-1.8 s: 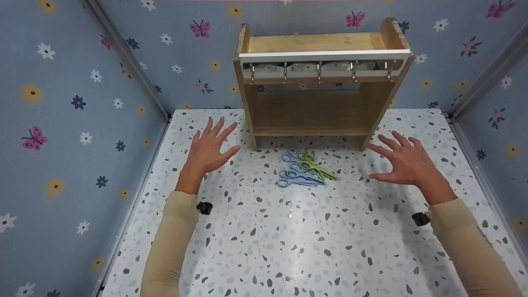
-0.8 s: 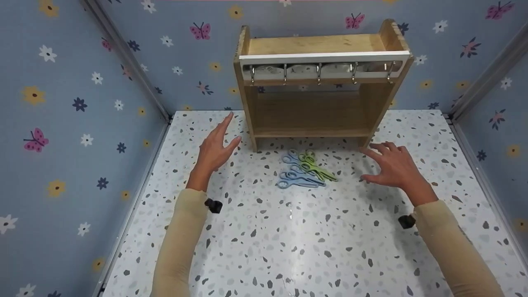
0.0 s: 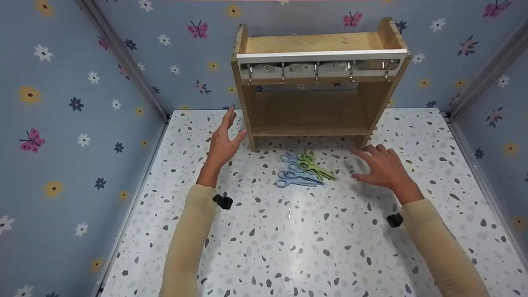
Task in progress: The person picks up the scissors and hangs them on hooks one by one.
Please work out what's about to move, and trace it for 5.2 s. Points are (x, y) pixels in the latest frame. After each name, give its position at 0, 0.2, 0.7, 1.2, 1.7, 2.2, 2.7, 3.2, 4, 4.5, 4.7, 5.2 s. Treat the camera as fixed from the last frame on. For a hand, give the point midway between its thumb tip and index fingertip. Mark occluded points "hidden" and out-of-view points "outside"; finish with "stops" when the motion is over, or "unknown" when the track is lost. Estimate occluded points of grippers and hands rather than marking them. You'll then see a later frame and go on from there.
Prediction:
left hand: (234, 115) (237, 113) (240, 108) stops
right hand: (346, 160) (344, 160) (338, 160) (331, 160) (323, 161) (318, 162) (316, 163) (315, 164) (317, 166) stops

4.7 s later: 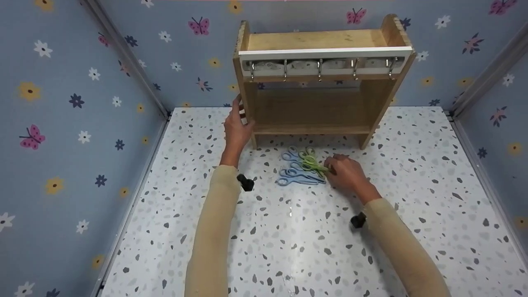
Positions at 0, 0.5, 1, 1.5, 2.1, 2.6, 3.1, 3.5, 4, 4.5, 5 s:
green scissors: (318, 167) (318, 167) (318, 164) (319, 160) (322, 154) (322, 152) (322, 147) (321, 143) (323, 136) (326, 131) (329, 127)
right hand: (320, 167) (320, 167) (321, 165) (322, 160) (326, 156) (326, 154) (326, 149) (326, 146) (329, 139) (332, 135) (336, 131)

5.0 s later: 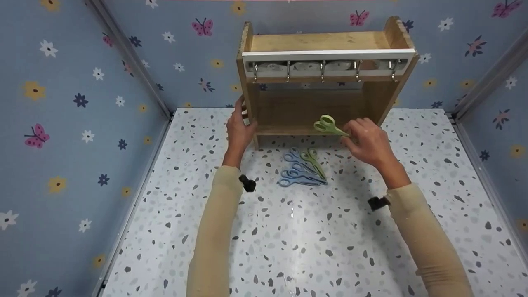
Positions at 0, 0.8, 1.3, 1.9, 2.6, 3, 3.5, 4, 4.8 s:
green scissors: (332, 128) (345, 118) (354, 112) (372, 104) (387, 99) (390, 96) (390, 96) (388, 97) (384, 96)
right hand: (338, 132) (351, 124) (360, 119) (375, 112) (386, 108) (388, 106) (388, 107) (383, 108) (378, 114)

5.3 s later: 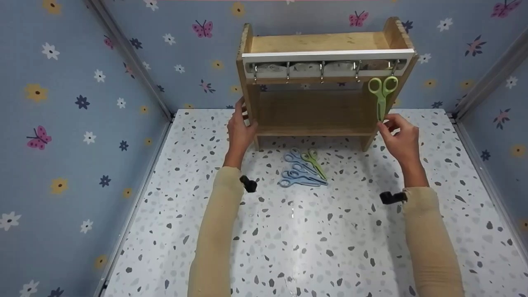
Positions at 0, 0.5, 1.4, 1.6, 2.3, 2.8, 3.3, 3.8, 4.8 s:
right hand: (373, 117) (372, 116) (370, 121) (367, 124) (358, 131) (350, 136) (341, 140) (332, 144) (318, 149)

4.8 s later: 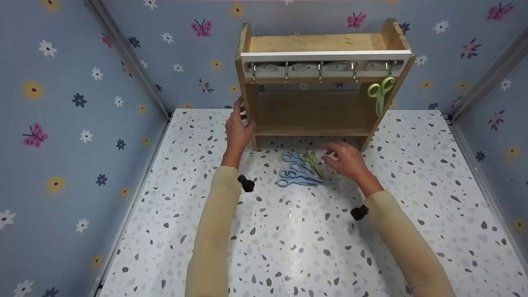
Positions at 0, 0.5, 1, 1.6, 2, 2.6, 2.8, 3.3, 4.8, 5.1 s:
right hand: (316, 148) (311, 157) (306, 165) (304, 171) (304, 173) (303, 173) (304, 173) (304, 173) stops

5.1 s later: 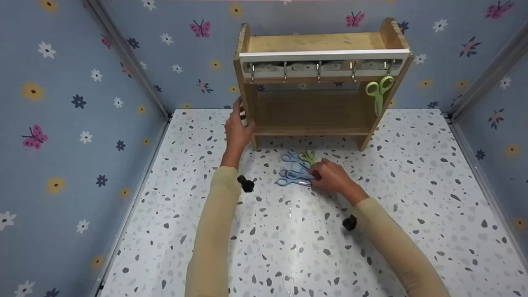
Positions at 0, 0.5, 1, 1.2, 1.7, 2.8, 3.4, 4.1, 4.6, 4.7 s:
blue scissors: (302, 174) (302, 175) (302, 175) (303, 174) (305, 169) (308, 160) (310, 152) (312, 146) (314, 142) (315, 141)
right hand: (307, 176) (305, 176) (306, 176) (305, 175) (307, 170) (311, 160) (312, 154) (315, 148) (318, 144) (319, 144)

